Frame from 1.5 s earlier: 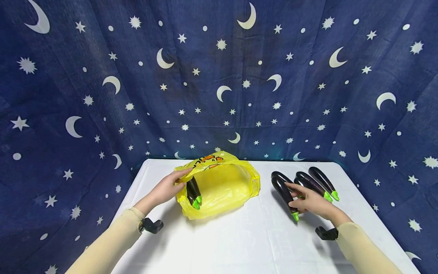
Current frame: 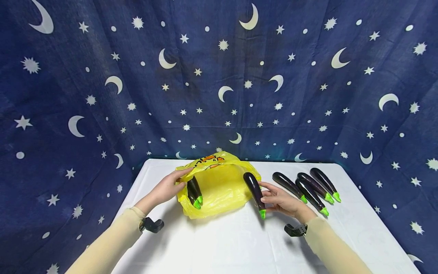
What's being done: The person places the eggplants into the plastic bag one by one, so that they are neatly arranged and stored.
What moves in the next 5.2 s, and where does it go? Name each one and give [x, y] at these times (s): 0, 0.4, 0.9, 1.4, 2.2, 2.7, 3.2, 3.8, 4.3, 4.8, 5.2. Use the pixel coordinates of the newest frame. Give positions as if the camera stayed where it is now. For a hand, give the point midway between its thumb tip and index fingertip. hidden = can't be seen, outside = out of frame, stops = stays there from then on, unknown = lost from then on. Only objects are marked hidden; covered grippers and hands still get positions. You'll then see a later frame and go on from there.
dark purple eggplant with green stem: [256, 192] [244, 191] [228, 185] [214, 182] [203, 182] [202, 183] stops
right hand: [262, 192] [249, 190] [232, 184] [217, 181] [206, 180] [204, 181] [203, 183] [204, 184] [210, 182] [222, 187] [233, 190]

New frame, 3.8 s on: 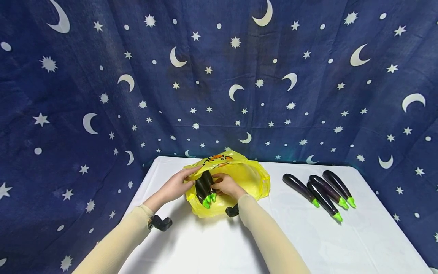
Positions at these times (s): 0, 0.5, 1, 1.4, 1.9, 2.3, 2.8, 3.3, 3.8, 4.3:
right hand: [213, 183] [219, 182] [231, 187] [242, 191] [266, 192] [284, 189] [295, 186] [300, 183] stops

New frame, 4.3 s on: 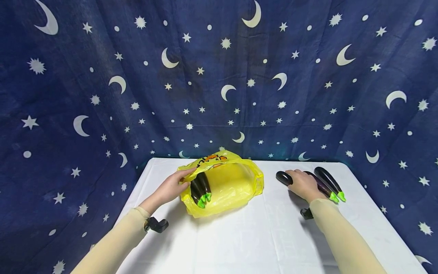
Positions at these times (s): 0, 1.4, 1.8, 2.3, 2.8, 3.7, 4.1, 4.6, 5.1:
dark purple eggplant with green stem: [289, 180] [283, 187] [283, 188] [283, 187] [283, 186] [279, 183] [275, 184] [268, 185] [256, 187]
right hand: [290, 180] [284, 187] [285, 188] [285, 188] [285, 185] [282, 182] [279, 183] [271, 185] [260, 187]

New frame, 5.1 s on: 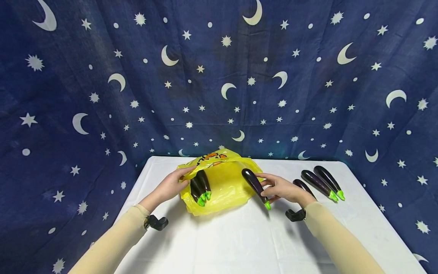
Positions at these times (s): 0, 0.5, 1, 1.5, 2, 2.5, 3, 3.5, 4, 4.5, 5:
dark purple eggplant with green stem: [256, 186] [242, 183] [227, 180] [216, 179] [213, 178] stops
right hand: [260, 186] [246, 183] [231, 180] [218, 178] [214, 175] [213, 177] [212, 177] [216, 177] [219, 179] [228, 182] [244, 182]

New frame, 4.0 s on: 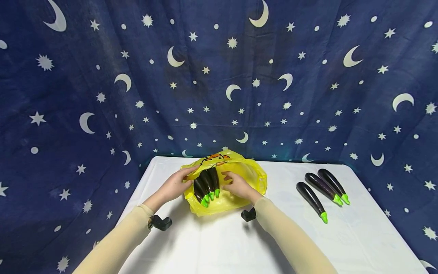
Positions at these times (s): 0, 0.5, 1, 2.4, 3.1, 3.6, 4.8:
right hand: [222, 181] [232, 183] [248, 184] [296, 192] [313, 195] [314, 198] [317, 200]

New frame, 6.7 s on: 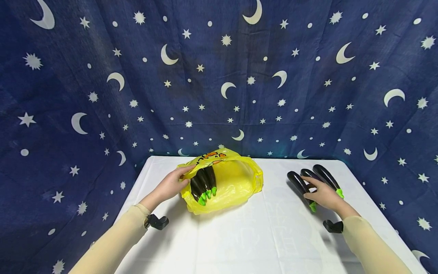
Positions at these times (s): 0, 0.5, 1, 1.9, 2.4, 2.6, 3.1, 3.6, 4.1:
dark purple eggplant with green stem: [302, 188] [296, 186] [289, 184] [265, 183] [254, 182] [247, 183] [229, 180] [222, 175] [219, 173]
right hand: [305, 187] [299, 183] [294, 183] [270, 183] [258, 182] [251, 182] [233, 179] [225, 173] [222, 169]

